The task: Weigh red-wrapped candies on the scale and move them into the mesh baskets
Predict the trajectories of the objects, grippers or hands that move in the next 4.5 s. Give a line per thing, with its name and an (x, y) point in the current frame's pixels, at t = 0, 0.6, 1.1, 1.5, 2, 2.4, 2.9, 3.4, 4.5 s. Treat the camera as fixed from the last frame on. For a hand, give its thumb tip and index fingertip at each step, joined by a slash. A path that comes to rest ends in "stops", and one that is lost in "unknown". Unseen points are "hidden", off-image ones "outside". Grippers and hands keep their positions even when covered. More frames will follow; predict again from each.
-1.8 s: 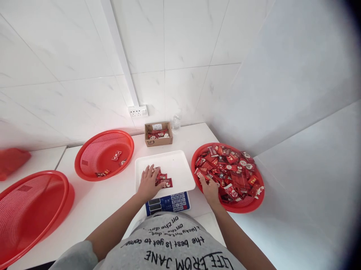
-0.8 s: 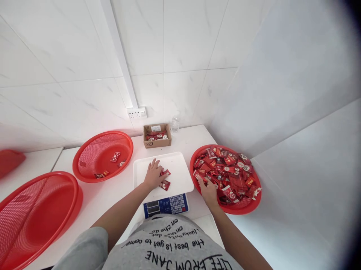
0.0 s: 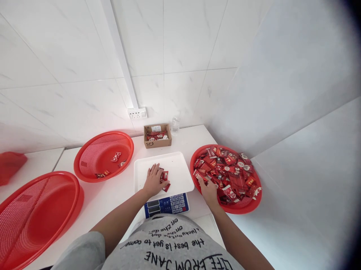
small red mesh basket: (104, 156) (104, 156) (103, 162) (95, 162) (84, 161) (113, 157) (111, 159) (107, 155) (105, 155)
left hand: (167, 182)/(164, 172) (148, 169)/(143, 161) (98, 180)/(92, 182) unknown

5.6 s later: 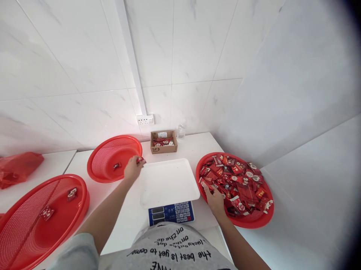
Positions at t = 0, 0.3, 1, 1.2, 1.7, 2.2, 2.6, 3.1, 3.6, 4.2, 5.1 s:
bunch of red-wrapped candies: (140, 161) (124, 163) (115, 166) stops
dark red wrapped candy: hidden hidden (177, 193) (177, 188) (177, 187) (165, 188) stops
left hand: (144, 161)/(141, 160) (142, 163)/(138, 156) (159, 184)/(159, 177) (157, 185)/(157, 177) (178, 198)/(181, 187) (166, 196)/(168, 185) (166, 197)/(167, 187) (165, 198)/(167, 186) (165, 199)/(166, 186) (164, 199)/(165, 186) (165, 202)/(166, 189)
right hand: (205, 184)/(204, 185) (201, 187)/(201, 190) (174, 183)/(176, 174) (181, 183)/(183, 173) (210, 191)/(211, 185) (210, 184)/(213, 176) (211, 187)/(209, 182) (213, 183)/(211, 182) (217, 186)/(220, 177) (214, 188)/(216, 180) (221, 187)/(222, 183)

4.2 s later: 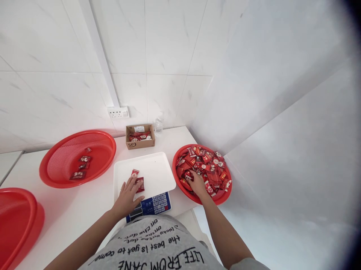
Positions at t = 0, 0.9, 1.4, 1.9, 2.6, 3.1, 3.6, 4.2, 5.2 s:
red candy with white lettering: hidden hidden hidden (195, 169) (165, 172) (150, 188) stops
left hand: (141, 195)/(142, 182) (141, 198)/(143, 185) (135, 197)/(137, 185) (132, 195)/(134, 184) (140, 189)/(138, 177) (153, 182)/(149, 171) (149, 183)/(145, 169) (140, 186)/(136, 174) (141, 186)/(139, 177)
right hand: (188, 177)/(190, 170) (194, 175)/(194, 172) (187, 177)/(186, 172) (193, 168)/(194, 166) (158, 175)/(159, 168) (165, 182)/(162, 176) (186, 175)/(186, 169) (188, 178)/(189, 170) (162, 171)/(162, 165)

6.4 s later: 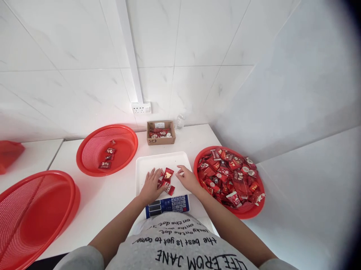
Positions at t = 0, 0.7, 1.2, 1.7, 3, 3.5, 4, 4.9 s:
small red mesh basket: (107, 149) (107, 149) (107, 149) (104, 155) hidden (63, 163) (82, 159) (104, 164)
bunch of red-wrapped candies: (108, 158) (108, 158) (108, 158) (102, 163) hidden (25, 255) stops
left hand: (165, 185)/(162, 170) (149, 183)/(150, 174) (106, 172)/(90, 167) (87, 171)/(61, 171) unknown
right hand: (178, 174)/(177, 167) (209, 184)/(207, 181) stops

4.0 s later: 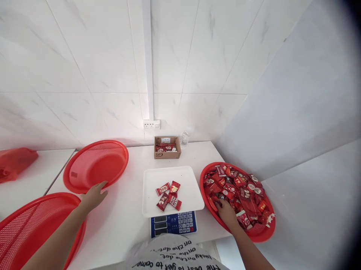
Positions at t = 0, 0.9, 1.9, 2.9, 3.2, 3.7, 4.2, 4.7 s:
small red mesh basket: (96, 167) (117, 172) (117, 172) (117, 172) (116, 173) (112, 177) (113, 176) (119, 175)
narrow red and white candy: (163, 189) (163, 189) (165, 181) (128, 177) stops
dark red wrapped candy: (163, 201) (163, 201) (163, 185) (131, 186) stops
red candy with yellow print: (175, 187) (175, 187) (176, 189) (130, 177) (114, 172) stops
red candy with white lettering: (175, 202) (175, 202) (167, 182) (137, 170) stops
left hand: (106, 188)/(106, 181) (149, 199)/(150, 185) (169, 183)/(166, 179) (158, 178)/(161, 175) (135, 189)/(136, 184) (129, 200)/(130, 193) (138, 199)/(137, 188) (158, 206)/(156, 193)
right hand: (217, 202)/(214, 200) (216, 202)/(214, 200) (217, 202)/(214, 200) (217, 202)/(214, 200) (217, 201)/(214, 200) (216, 203)/(214, 201) (212, 203)/(212, 199) (210, 193)/(211, 190)

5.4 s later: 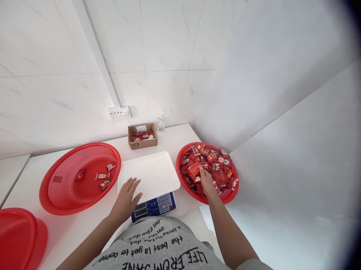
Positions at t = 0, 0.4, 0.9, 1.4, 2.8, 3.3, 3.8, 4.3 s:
wide red wrapped candy: hidden hidden (191, 172) (151, 182) (134, 183) (134, 183) (134, 183) (141, 186)
handful of red-wrapped candies: hidden hidden hidden hidden hidden hidden (194, 176) (170, 169)
left hand: (139, 193)/(140, 181) (139, 191)/(140, 180) (140, 191)/(141, 182) (157, 185)/(157, 184) (139, 217)/(144, 189) unknown
right hand: (200, 167)/(195, 168) (193, 166)/(191, 165) (189, 171)/(189, 170) (158, 187)/(157, 182) (193, 182)/(193, 175) (189, 184)/(188, 179) (192, 177)/(191, 175) (167, 163)/(167, 161)

